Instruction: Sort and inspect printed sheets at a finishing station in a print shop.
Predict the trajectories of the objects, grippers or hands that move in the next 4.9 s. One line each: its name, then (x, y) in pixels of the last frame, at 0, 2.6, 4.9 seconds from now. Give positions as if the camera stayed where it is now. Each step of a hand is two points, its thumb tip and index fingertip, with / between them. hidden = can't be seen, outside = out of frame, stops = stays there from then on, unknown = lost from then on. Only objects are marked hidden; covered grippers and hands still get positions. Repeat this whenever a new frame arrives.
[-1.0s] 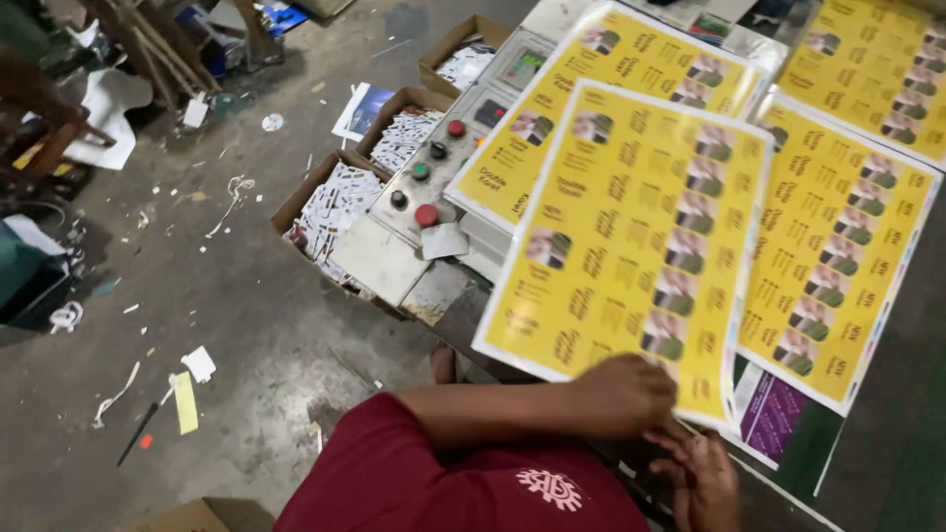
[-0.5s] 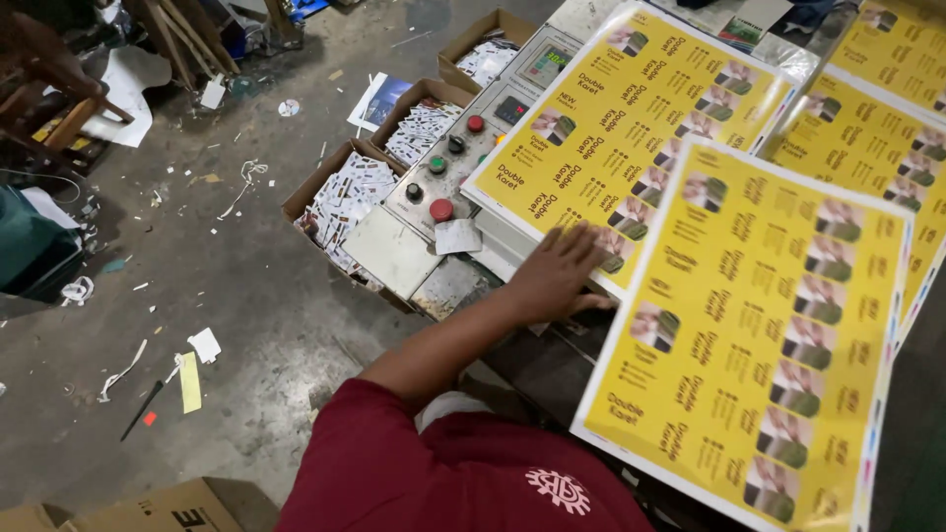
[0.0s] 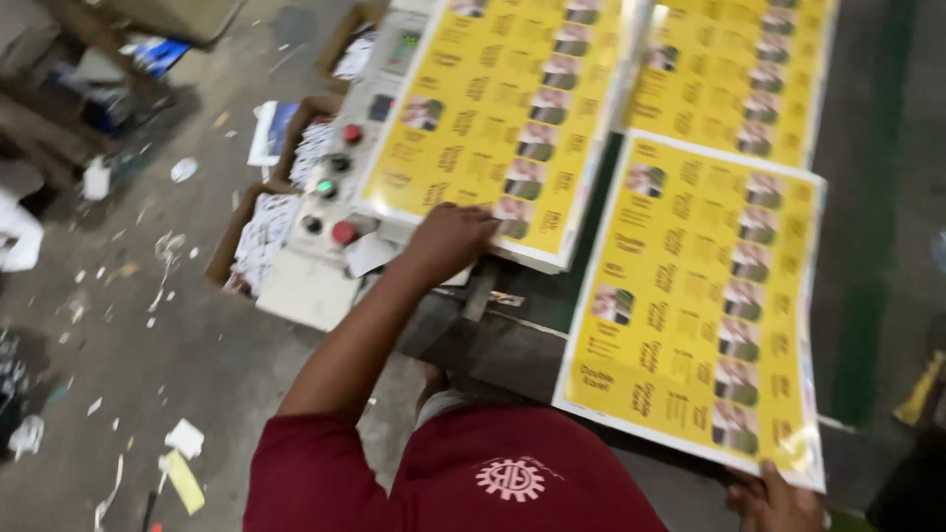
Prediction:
yellow printed sheet: (695, 303) (754, 49) hidden
yellow printed sheet: (503, 111) (702, 275) (760, 53)
yellow printed sheet: hidden (515, 107) (703, 284)
left hand: (483, 242)/(487, 230) (500, 239)/(501, 232) (508, 260)/(519, 253)
right hand: (772, 469)/(774, 447) (748, 419)/(750, 406) (759, 414)/(776, 392)

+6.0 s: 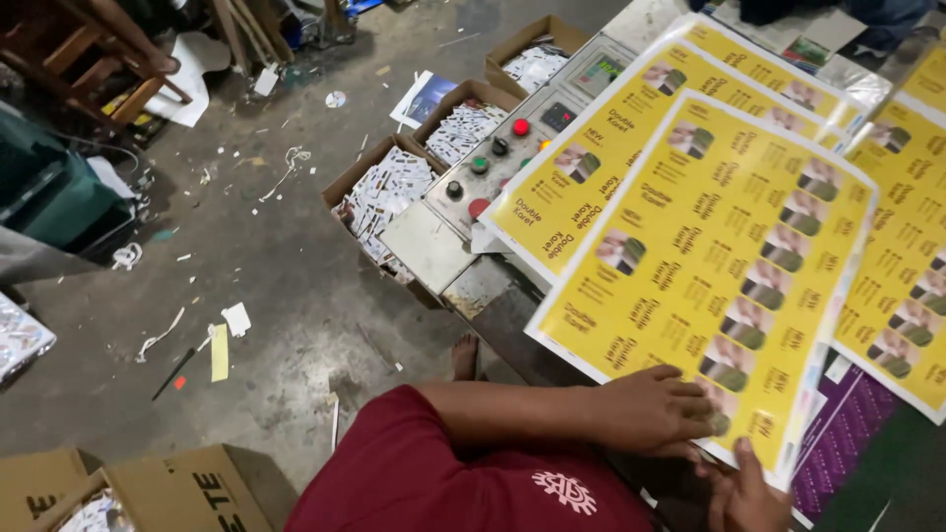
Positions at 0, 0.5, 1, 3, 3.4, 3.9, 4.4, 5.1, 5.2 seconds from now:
yellow printed sheet: (709, 281) (761, 343) (799, 389) outside outside outside outside hidden hidden
yellow printed sheet: (591, 170) (591, 170) (667, 162) (780, 422) (849, 343) outside stops
yellow printed sheet: hidden hidden hidden (659, 167) (675, 167) (705, 215) (743, 337) (797, 417) (802, 404)
yellow printed sheet: hidden hidden hidden hidden hidden (787, 171) (787, 171) (821, 183) (805, 190)
left hand: (685, 450)/(705, 417) (606, 350)/(626, 306) (597, 267)/(602, 257) (602, 286)/(600, 279) (588, 283)/(590, 280) (659, 356)/(674, 353) (662, 383)/(674, 364) (604, 278)/(595, 275) (602, 286)/(595, 282)

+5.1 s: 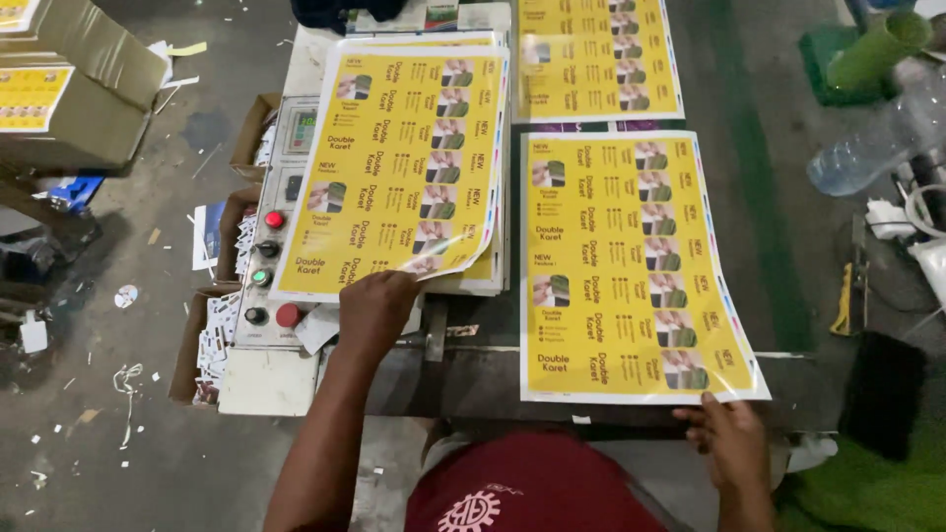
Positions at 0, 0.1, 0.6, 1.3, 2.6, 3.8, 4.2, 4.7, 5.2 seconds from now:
yellow printed sheet: (628, 266) (624, 254) (614, 185) (614, 185) (614, 185) hidden hidden hidden hidden
yellow printed sheet: (399, 163) (411, 169) (394, 177) (528, 297) (644, 67) stops
yellow printed sheet: hidden hidden (450, 245) (450, 245) (384, 173) (642, 288) (647, 281) (628, 94) (628, 94)
yellow printed sheet: hidden hidden hidden hidden (439, 231) (406, 178) (403, 179) (413, 191) (550, 251)
left hand: (416, 288)/(408, 291) (419, 295)/(412, 295) (382, 276)/(380, 268) (502, 338)/(499, 312) (354, 277)/(353, 265) (410, 303)/(419, 283) (393, 282)/(392, 276) (432, 327)/(441, 299) (545, 371)/(539, 333)
right hand: (710, 397)/(704, 392) (697, 382)/(693, 373) (674, 337)/(675, 321) (649, 362)/(640, 351) (682, 362)/(685, 346) (740, 410)/(737, 401) (704, 408)/(700, 410) (688, 374)/(685, 356) (623, 379)/(622, 360)

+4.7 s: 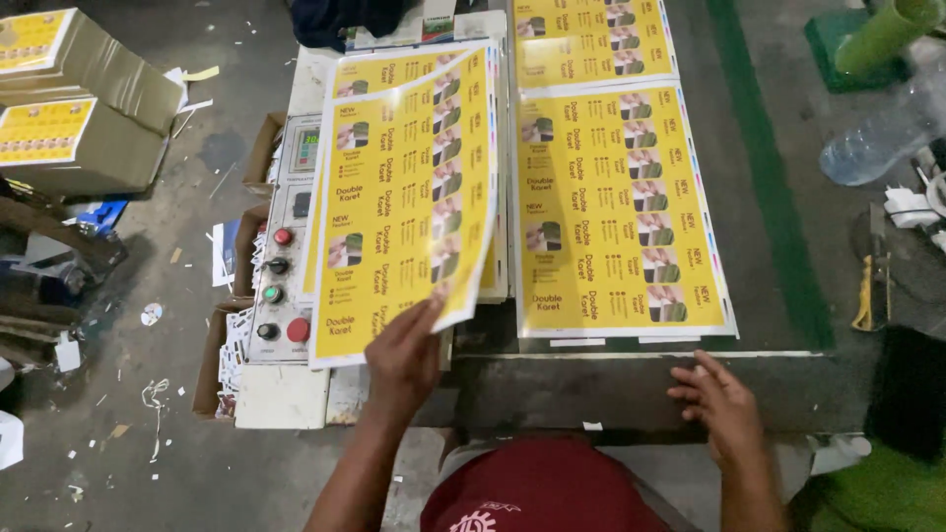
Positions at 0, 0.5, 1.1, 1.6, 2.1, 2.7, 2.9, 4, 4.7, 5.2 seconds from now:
yellow printed sheet: (406, 199) (546, 252) (646, 286) (629, 276) (589, 82) (589, 82) (589, 82) (589, 82) (589, 82) hidden
yellow printed sheet: (464, 238) (464, 238) (406, 171) (404, 172) (378, 185) (518, 277) (606, 260) (618, 247) (565, 84) (565, 84)
yellow printed sheet: hidden hidden hidden hidden (340, 186) (340, 186) (340, 186) (388, 223) (483, 256) (548, 261)
left hand: (433, 331)/(439, 303) (549, 371)/(541, 334) (421, 302)/(427, 278) (398, 281)/(396, 272) (397, 297)/(398, 279) (504, 337)/(503, 317) (458, 321)/(438, 277) (426, 298)/(429, 295) (569, 372)/(574, 347) (442, 298)/(421, 266)
right hand: (699, 370)/(696, 352) (632, 377)/(630, 358) (738, 422)/(741, 408) (719, 407)/(723, 396) (711, 378)/(704, 364) (666, 368)/(657, 352) (730, 384)/(728, 368) (695, 362)/(696, 355) (631, 353)/(621, 341) unknown

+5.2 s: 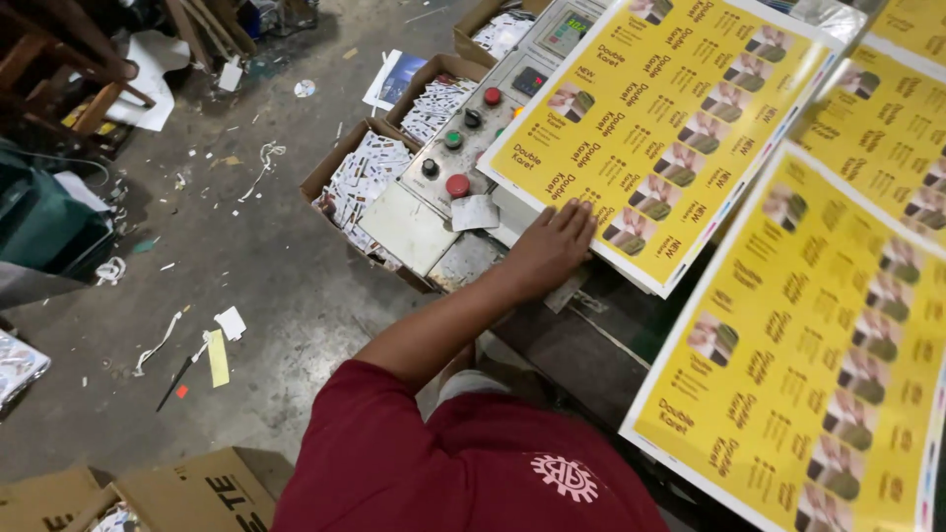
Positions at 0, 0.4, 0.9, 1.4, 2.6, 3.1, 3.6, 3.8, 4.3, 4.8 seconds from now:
yellow printed sheet: (763, 306) (809, 344) (866, 392) (839, 299) outside outside outside outside hidden hidden
yellow printed sheet: (665, 126) (642, 110) (642, 136) (635, 146) (801, 339) (841, 364) outside outside stops
yellow printed sheet: hidden (659, 227) (659, 227) (659, 227) (659, 227) (660, 115) (686, 163) (698, 216) (778, 300) (809, 376)
left hand: (591, 259)/(593, 217) (588, 194)/(596, 187) (590, 240)/(586, 233) (579, 250)/(581, 247) (592, 281)/(603, 220) (596, 222)/(602, 214) (616, 283)/(624, 280) (641, 347)/(652, 344) (664, 348)/(687, 328) (597, 273)/(604, 238)

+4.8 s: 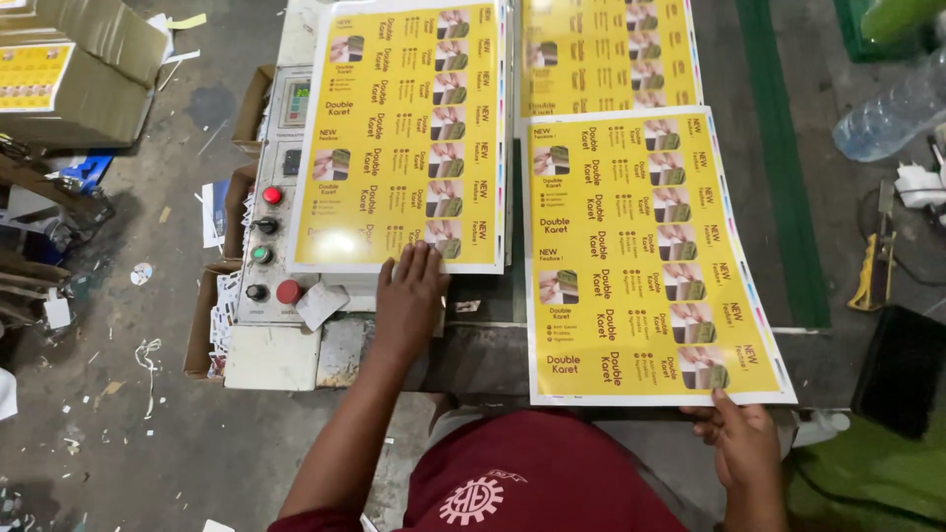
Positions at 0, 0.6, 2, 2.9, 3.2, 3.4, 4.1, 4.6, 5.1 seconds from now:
yellow printed sheet: (643, 259) (630, 210) (609, 17) (609, 17) (609, 17) hidden hidden hidden hidden
yellow printed sheet: (402, 136) (427, 167) (606, 270) (598, 54) stops
yellow printed sheet: hidden (417, 14) (393, 172) (425, 189) (479, 228) (506, 237) (633, 254) (630, 253) (626, 191)
yellow printed sheet: hidden hidden hidden (402, 64) (402, 64) (402, 64) (402, 64) (386, 146) (419, 205)
left hand: (446, 284)/(432, 252) (445, 269)/(441, 273) (428, 253)/(426, 246) (471, 305)/(472, 298) (557, 351)/(556, 341) (586, 370)/(579, 356) (438, 271)/(442, 246) (421, 239)/(417, 244) (479, 303)/(477, 295)
right hand: (721, 394)/(714, 392) (695, 338)/(690, 332) (736, 399)/(733, 384) (693, 339)/(695, 326) (618, 370)/(612, 343) (612, 366)/(603, 349) (739, 394)/(732, 384) (721, 390)/(716, 377) (697, 349)/(700, 328)

